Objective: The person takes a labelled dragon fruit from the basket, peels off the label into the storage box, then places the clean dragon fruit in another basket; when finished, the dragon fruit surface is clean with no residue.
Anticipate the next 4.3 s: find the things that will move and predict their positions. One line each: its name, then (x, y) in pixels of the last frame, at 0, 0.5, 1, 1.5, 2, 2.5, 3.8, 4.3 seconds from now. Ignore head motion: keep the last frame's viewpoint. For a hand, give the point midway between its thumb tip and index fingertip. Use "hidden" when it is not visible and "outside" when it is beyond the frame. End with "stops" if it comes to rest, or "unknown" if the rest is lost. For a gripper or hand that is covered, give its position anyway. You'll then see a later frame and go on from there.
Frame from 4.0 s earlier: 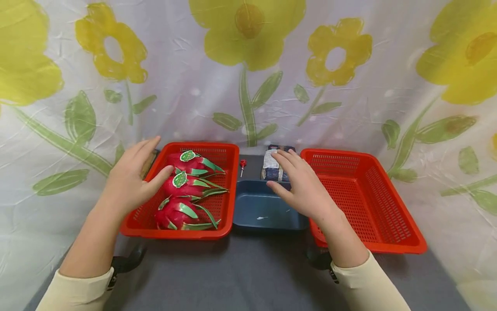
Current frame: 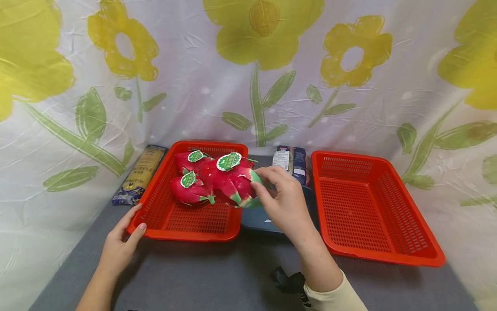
pink dragon fruit: (231, 182) (263, 189) (267, 194) (267, 194) (270, 221) (267, 265) stops
round green and white label: (229, 162) (262, 171) (265, 178) (265, 179) (270, 203) (264, 250) stops
left hand: (141, 213) (141, 213) (142, 213) (142, 213) (141, 214) (141, 213) (251, 258) (255, 257)
right hand: (245, 181) (276, 185) (278, 188) (279, 188) (287, 217) (282, 257) (276, 259) (263, 239)

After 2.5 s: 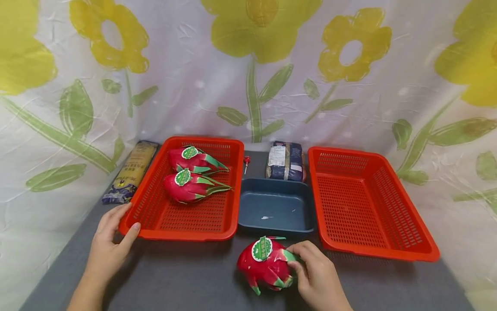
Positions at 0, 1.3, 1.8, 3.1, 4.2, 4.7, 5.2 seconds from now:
pink dragon fruit: (266, 264) (267, 261) (264, 264) (266, 262) (257, 253) stops
round green and white label: (262, 249) (259, 248) (260, 251) (258, 230) (259, 208) (258, 213) (260, 215)
left hand: (134, 213) (248, 256) (253, 256) (251, 252) (241, 245) stops
right hand: (280, 256) (274, 257) (261, 238) (253, 220) (260, 206) stops

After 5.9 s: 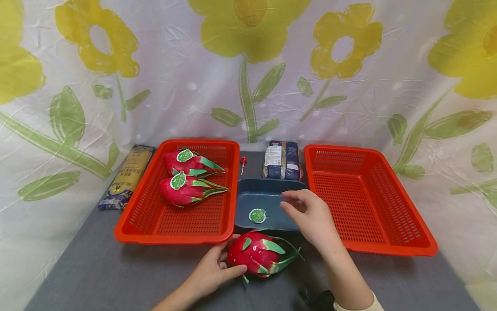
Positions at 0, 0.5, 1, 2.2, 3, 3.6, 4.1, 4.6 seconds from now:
pink dragon fruit: (256, 254) (257, 256) (260, 258) (276, 254) (338, 196) (373, 222) (368, 225) (368, 224)
left hand: (239, 247) (240, 247) (241, 249) (256, 238) (325, 183) (361, 207) (352, 214) (351, 215)
right hand: (276, 199) (333, 203) (406, 222) (420, 230) (417, 229) stops

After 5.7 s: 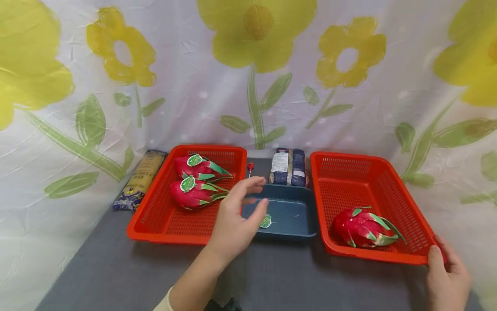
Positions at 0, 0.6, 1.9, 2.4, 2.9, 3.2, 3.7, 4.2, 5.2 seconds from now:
pink dragon fruit: (192, 194) (192, 194) (192, 194) (192, 194) (192, 194) (192, 194) (191, 193) (191, 193) (194, 180)
round green and white label: (188, 184) (188, 184) (188, 184) (188, 184) (188, 184) (188, 184) (188, 184) (186, 185) (194, 168)
left hand: (263, 191) (144, 217) (133, 224) stops
right hand: (426, 238) (427, 239) (343, 199) (277, 189) (220, 190) (204, 188) (197, 186) (198, 189) (209, 177)

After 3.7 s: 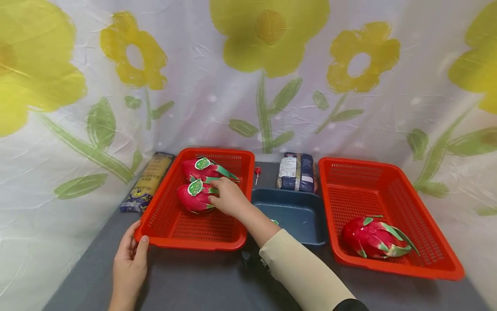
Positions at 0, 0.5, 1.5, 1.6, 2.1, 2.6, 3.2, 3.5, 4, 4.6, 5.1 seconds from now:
pink dragon fruit: (198, 197) (198, 197) (202, 184) (209, 184) (261, 211) (277, 262) (279, 268) stops
round green and white label: (195, 187) (193, 188) (202, 172) (210, 172) (263, 197) (279, 249) (280, 256) (280, 257) stops
left hand: (140, 227) (140, 226) (140, 226) (140, 226) (141, 225) (141, 226) (139, 227) (140, 226) (204, 241) (261, 263) (264, 262)
right hand: (204, 190) (205, 193) (217, 181) (225, 183) (275, 209) (291, 257) stops

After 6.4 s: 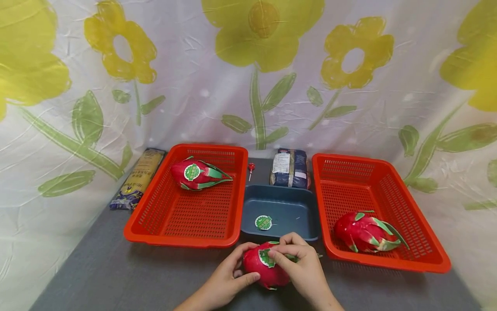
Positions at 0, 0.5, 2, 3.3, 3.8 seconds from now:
round green and white label: (267, 257) (277, 223) (282, 226) stops
left hand: (255, 257) (254, 257) (252, 254) (267, 255) (270, 252)
right hand: (262, 249) (273, 215) (280, 215) (409, 237) (425, 242)

